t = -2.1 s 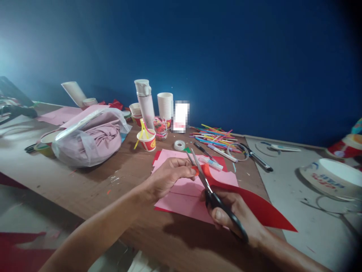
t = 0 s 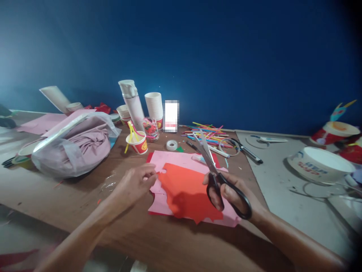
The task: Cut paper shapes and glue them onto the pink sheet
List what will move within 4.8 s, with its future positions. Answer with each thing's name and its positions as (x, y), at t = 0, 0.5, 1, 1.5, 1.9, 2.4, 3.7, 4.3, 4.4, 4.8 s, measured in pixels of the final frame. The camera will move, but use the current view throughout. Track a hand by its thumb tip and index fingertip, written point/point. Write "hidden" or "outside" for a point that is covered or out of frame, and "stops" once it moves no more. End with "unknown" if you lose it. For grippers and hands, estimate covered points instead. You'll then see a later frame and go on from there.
black-handled scissors: (215, 175) (202, 183) (199, 181) (198, 184) (198, 186) (199, 188) (198, 189) (201, 186) (200, 186) (198, 188)
left hand: (161, 176)/(157, 181) (188, 172)/(188, 179) (192, 174)/(189, 180) (190, 178)/(186, 183) (188, 179)/(186, 184) (189, 177)/(188, 181) (188, 177)/(185, 181) (191, 174)/(189, 180) (191, 174)/(189, 180) (187, 175)/(186, 180)
right hand: (219, 187)/(207, 185) (203, 198)/(190, 185) (204, 198)/(191, 191) (201, 202)/(190, 193) (201, 202)/(192, 197) (200, 204)/(196, 201) (199, 203)/(194, 202) (200, 201)/(195, 196) (200, 201)/(195, 197) (199, 204)/(197, 202)

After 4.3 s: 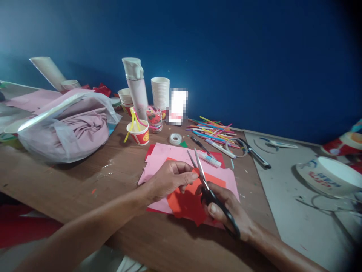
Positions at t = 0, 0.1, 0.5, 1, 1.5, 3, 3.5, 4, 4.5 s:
black-handled scissors: (208, 189) (207, 189) (205, 191) (206, 192) (208, 193) (211, 191) (222, 167) (236, 165) (222, 173)
small orange paper circle: (196, 173) (196, 173) (193, 174) (192, 175) (190, 176) (188, 174) (188, 161) (216, 175) (213, 181)
left hand: (199, 176)/(195, 181) (199, 175)/(195, 181) (194, 176)/(192, 181) (192, 177)/(192, 181) (192, 179)/(190, 181) (190, 176)/(188, 178) (189, 162)/(186, 168) (216, 175)/(212, 184) (214, 182)/(210, 182)
right hand: (208, 207)/(199, 198) (207, 207)/(199, 199) (206, 210)/(201, 204) (205, 211)/(201, 207) (208, 213)/(205, 208) (211, 209)/(206, 200) (218, 180)/(209, 167) (221, 179)/(224, 162) (217, 185)/(212, 168)

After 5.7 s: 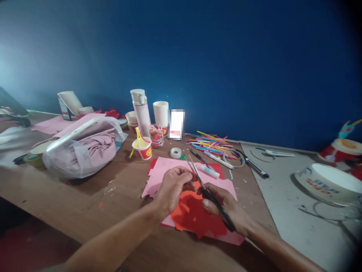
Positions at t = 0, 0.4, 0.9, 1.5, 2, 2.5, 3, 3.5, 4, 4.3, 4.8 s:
black-handled scissors: (205, 190) (204, 191) (204, 191) (206, 193) (210, 193) (214, 184) (217, 175) (217, 177) (216, 179) (212, 183) (205, 192)
small orange paper circle: (193, 175) (193, 176) (193, 176) (193, 177) (194, 179) (195, 180) (193, 176) (205, 189) (207, 194) (205, 190) (194, 180)
left hand: (193, 176)/(191, 175) (194, 177)/(193, 178) (193, 177)/(192, 177) (193, 177)/(193, 179) (195, 180)/(194, 180) (194, 178)/(194, 180) (192, 175)/(192, 175) (204, 188)/(203, 190) (207, 194)/(205, 198) (203, 189)/(201, 191) (194, 179)/(194, 179)
right hand: (202, 201)/(199, 197) (201, 202)/(199, 198) (200, 202)/(198, 199) (203, 203)/(202, 202) (209, 210)/(210, 203) (213, 197)/(211, 193) (212, 183)/(212, 183) (209, 195)/(208, 179) (211, 198)/(208, 181) (207, 197)/(206, 188) (204, 206)/(201, 201)

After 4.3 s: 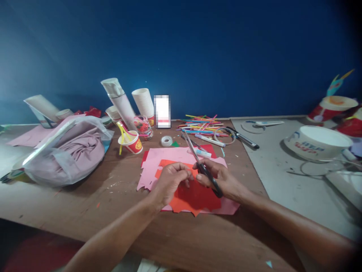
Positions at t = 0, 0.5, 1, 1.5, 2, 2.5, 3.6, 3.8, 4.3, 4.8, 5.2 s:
black-handled scissors: (200, 165) (194, 175) (193, 175) (194, 175) (194, 175) (198, 176) (202, 162) (204, 161) (206, 161) stops
small orange paper circle: (193, 173) (183, 165) (182, 165) (182, 166) (182, 166) (183, 166) (194, 178) (195, 177) (195, 176) (167, 158) (151, 166)
left hand: (192, 173)/(190, 175) (181, 165)/(181, 165) (182, 164)/(182, 165) (182, 166)/(183, 166) (182, 167)/(182, 167) (182, 167)/(183, 168) (195, 173)/(195, 182) (193, 170)/(196, 177) (198, 177)/(196, 177) (168, 156)/(169, 159) (154, 166)/(155, 166)
right hand: (196, 180)/(195, 171) (193, 189)/(192, 185) (194, 187)/(193, 186) (193, 188)/(189, 183) (193, 189)/(193, 185) (195, 194)/(193, 184) (199, 182)/(195, 166) (200, 180)/(197, 165) (200, 177)/(199, 164) (201, 172)/(197, 159) (207, 169)/(203, 161)

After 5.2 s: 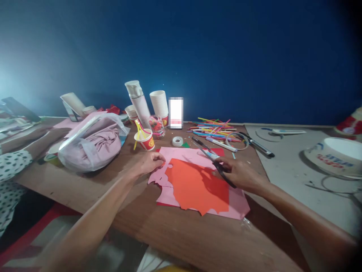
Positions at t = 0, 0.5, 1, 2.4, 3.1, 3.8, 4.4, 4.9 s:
black-handled scissors: (217, 165) (215, 167) (214, 168) (301, 128) (208, 171) (212, 161) (212, 162) (213, 165)
orange paper sheet: (197, 186) (197, 186) (198, 186) (202, 130) (185, 136) (209, 138) (209, 144) (208, 145)
left hand: (166, 163)/(166, 163) (164, 164)/(165, 162) (171, 163)/(172, 164) (180, 148)/(177, 147) (183, 144)/(178, 145) (203, 147)/(198, 148) (204, 152)/(201, 151) (203, 151)/(200, 151)
right hand: (218, 171)/(213, 163) (219, 173)/(213, 164) (217, 173)/(212, 165) (268, 144)/(269, 128) (206, 179)/(207, 181) (211, 170)/(207, 170) (211, 171)/(209, 173) (209, 173)/(208, 171)

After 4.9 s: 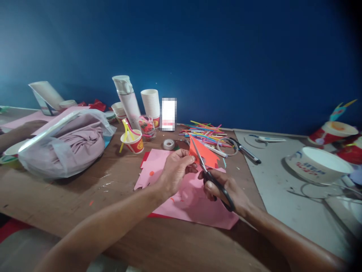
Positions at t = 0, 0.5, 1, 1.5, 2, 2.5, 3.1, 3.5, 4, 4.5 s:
black-handled scissors: (206, 173) (206, 173) (210, 173) (213, 173) (213, 171) (212, 172) (200, 180) (200, 181) stops
orange paper sheet: (204, 153) (203, 153) (206, 153) (207, 153) (197, 151) (197, 152) (192, 153) stops
left hand: (196, 158)/(193, 158) (195, 160)/(192, 158) (195, 160)/(193, 158) (195, 159)/(193, 159) (195, 159)/(190, 160) (192, 164)/(188, 165) (190, 171)/(188, 172) (190, 172)/(188, 171) (192, 169)/(191, 172) (190, 175)/(190, 175)
right hand: (202, 183)/(200, 180) (202, 184)/(203, 184) (208, 186)/(215, 181) (209, 185)/(207, 177) (210, 182)/(209, 175) (213, 188)/(204, 178) (201, 201)/(198, 191) (202, 201)/(197, 192) (202, 199)/(197, 187) (201, 203)/(196, 191)

